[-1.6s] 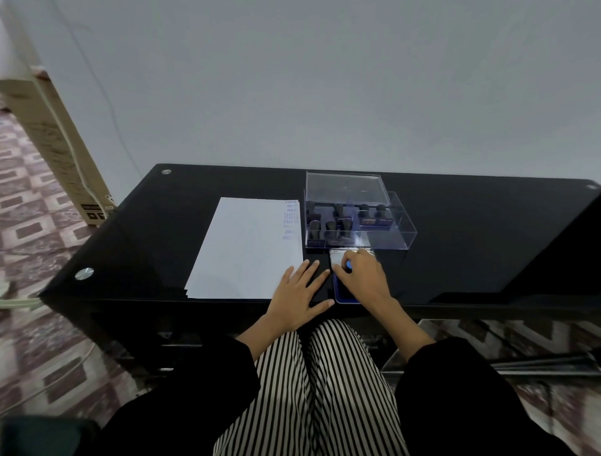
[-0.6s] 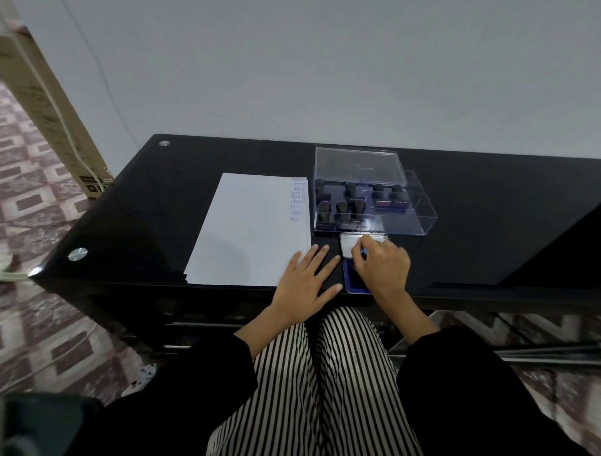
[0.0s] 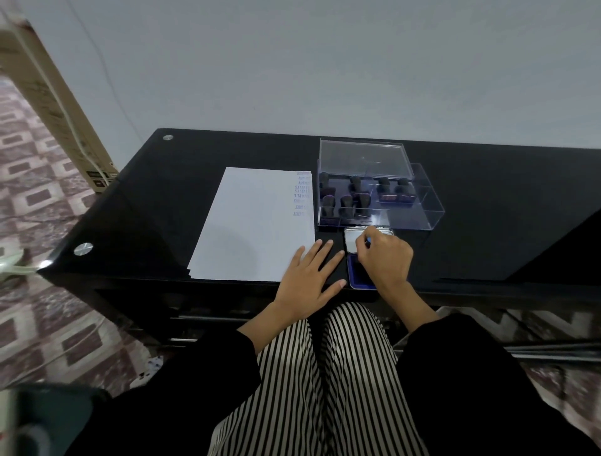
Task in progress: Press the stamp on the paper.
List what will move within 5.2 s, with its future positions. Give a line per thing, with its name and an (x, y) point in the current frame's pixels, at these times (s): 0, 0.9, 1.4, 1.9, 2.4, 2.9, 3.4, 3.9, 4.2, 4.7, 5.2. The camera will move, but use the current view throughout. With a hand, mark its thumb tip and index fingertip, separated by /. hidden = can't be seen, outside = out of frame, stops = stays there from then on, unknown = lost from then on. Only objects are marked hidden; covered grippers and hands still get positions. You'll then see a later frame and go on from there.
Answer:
black rubber stamp with blue top: (368, 246) (366, 250) (366, 254) (366, 247) (363, 231) (300, 196) (301, 208) stops
left hand: (344, 279)/(340, 248) (344, 279)/(340, 249) (344, 279)/(339, 250) (344, 279)/(339, 251) (330, 246)/(330, 231) (279, 226)/(271, 206) (286, 232)/(275, 209) stops
right hand: (369, 233)/(371, 247) (367, 234)/(368, 249) (368, 238)/(369, 253) (365, 233)/(366, 248) (363, 211)/(365, 227) (290, 179)/(301, 185) (292, 192)/(300, 191) (296, 193)/(301, 196) stops

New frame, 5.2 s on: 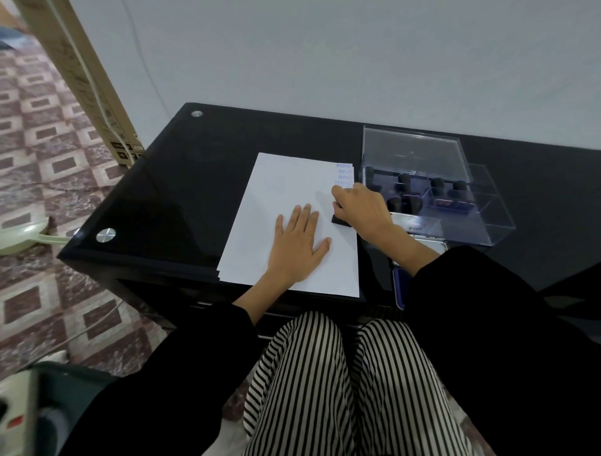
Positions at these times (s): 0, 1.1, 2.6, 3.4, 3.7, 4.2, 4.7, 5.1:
black rubber stamp with blue top: (343, 213) (429, 261) (414, 268) (416, 285) (416, 275) (415, 269) (415, 270) (416, 275)
left hand: (327, 236)/(314, 208) (397, 286)/(387, 250) (409, 305)/(393, 253) stops
right hand: (337, 194)/(345, 198) (418, 247)/(426, 249) (406, 272)/(418, 277) (412, 273)/(420, 286) (410, 268)/(419, 277) (408, 266)/(417, 271) (408, 265)/(416, 271) (410, 270)/(418, 277)

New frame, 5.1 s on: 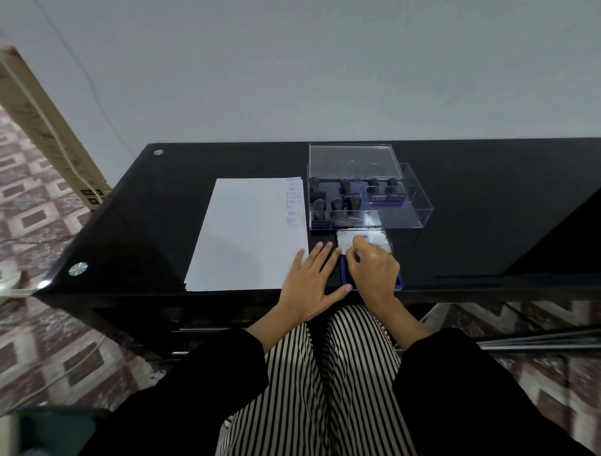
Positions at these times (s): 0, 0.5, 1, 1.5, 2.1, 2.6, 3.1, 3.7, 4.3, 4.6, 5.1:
black rubber stamp with blue top: (357, 260) (350, 241) (291, 209) (290, 220) (293, 224) (293, 225) (292, 226) (291, 226) (291, 227) (294, 209) (352, 238)
left hand: (350, 285)/(337, 245) (336, 259)/(327, 231) (277, 240)/(262, 219) (277, 246)/(261, 222) (277, 246)/(261, 222) (277, 246)/(261, 222) (280, 247)/(262, 224) (276, 248)/(262, 223) (277, 249)/(262, 224) (281, 245)/(265, 223) (347, 276)/(332, 242)
right hand: (354, 257)/(357, 261) (348, 223)/(352, 230) (286, 190)/(293, 195) (283, 203)/(291, 207) (283, 206)/(292, 207) (289, 209)/(296, 212) (291, 207)/(295, 215) (291, 208)/(295, 215) (291, 208)/(293, 216) (297, 205)/(301, 207) (348, 219)/(359, 231)

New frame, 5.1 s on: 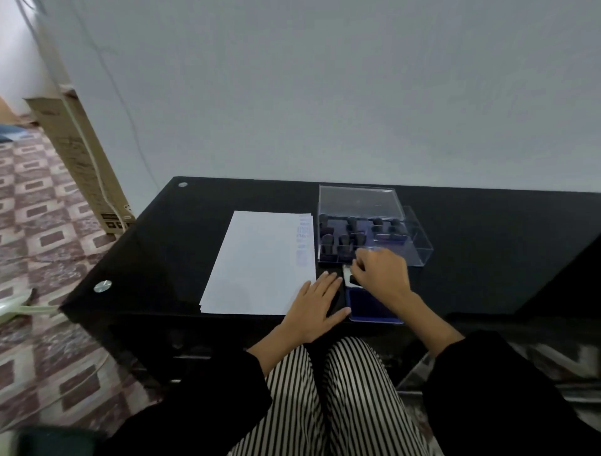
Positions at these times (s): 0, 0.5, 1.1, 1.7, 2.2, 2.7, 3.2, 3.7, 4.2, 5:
black rubber stamp with blue top: (359, 272) (372, 292) (372, 293) (372, 294) (370, 294) (370, 294) (371, 294) (370, 295) (337, 261) (303, 261)
left hand: (353, 308)/(340, 275) (362, 321)/(348, 278) (361, 320)/(348, 278) (360, 319)/(347, 279) (361, 319)/(348, 280) (361, 318)/(347, 279) (360, 318)/(347, 280) (361, 319)/(347, 280) (305, 266)/(309, 248) (295, 283)/(281, 257)
right hand: (355, 254)/(365, 266) (373, 301)/(381, 301) (367, 287)/(373, 296) (371, 277)/(371, 293) (369, 276)/(370, 292) (373, 276)/(370, 292) (372, 277)/(370, 292) (372, 279)/(370, 295) (333, 237)/(336, 255) (294, 238)/(301, 246)

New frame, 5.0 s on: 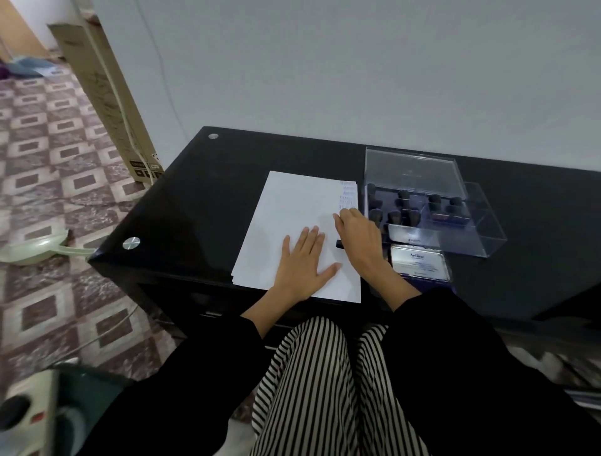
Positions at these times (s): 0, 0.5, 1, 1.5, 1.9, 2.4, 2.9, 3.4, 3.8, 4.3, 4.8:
black rubber stamp with blue top: (346, 238) (344, 241) (343, 242) (342, 242) (342, 241) (356, 231) (408, 203) (432, 188) (411, 179) (396, 193) (392, 193)
left hand: (338, 263)/(320, 230) (338, 263)/(320, 230) (337, 262)/(320, 230) (337, 262)/(320, 230) (337, 262)/(320, 230) (338, 263)/(320, 230) (348, 261)/(328, 230) (379, 217)/(373, 185) (381, 200)/(374, 175) (375, 195)/(373, 174) (374, 194)/(374, 173)
right hand: (338, 211)/(344, 220) (341, 215)/(346, 223) (341, 231)/(343, 239) (342, 225)/(343, 237) (342, 227)/(342, 239) (355, 210)/(357, 224) (399, 193)/(398, 197) (419, 182)/(427, 174) (404, 175)/(410, 171) (387, 194)/(392, 184) (383, 185)/(393, 181)

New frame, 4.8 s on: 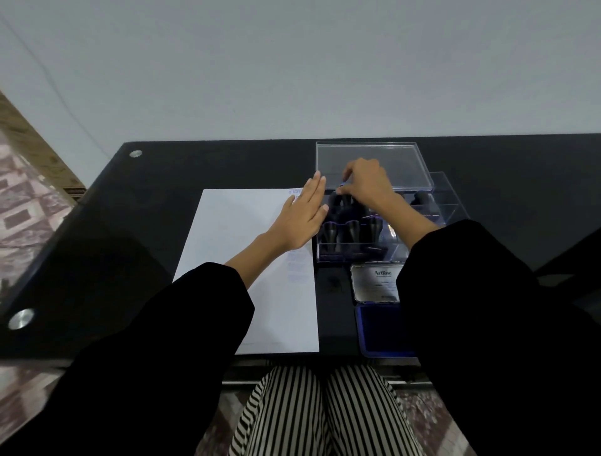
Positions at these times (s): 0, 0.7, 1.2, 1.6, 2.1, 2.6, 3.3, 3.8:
black rubber stamp with blue top: (330, 203) (331, 191) (348, 177) (390, 245) (392, 330) (383, 324) stops
left hand: (324, 204)/(322, 177) (325, 204)/(321, 176) (315, 232)/(307, 198) (337, 301)/(319, 254) (362, 347)/(354, 297) (367, 352)/(356, 298) (366, 362)/(357, 298) (366, 361)/(356, 297)
right hand: (336, 190)/(346, 182) (330, 188)/(335, 187) (343, 164)/(359, 155) (378, 232)/(389, 227) (374, 315)/(393, 317) (372, 315)/(376, 309) (374, 312)/(376, 313) (375, 310)/(379, 312)

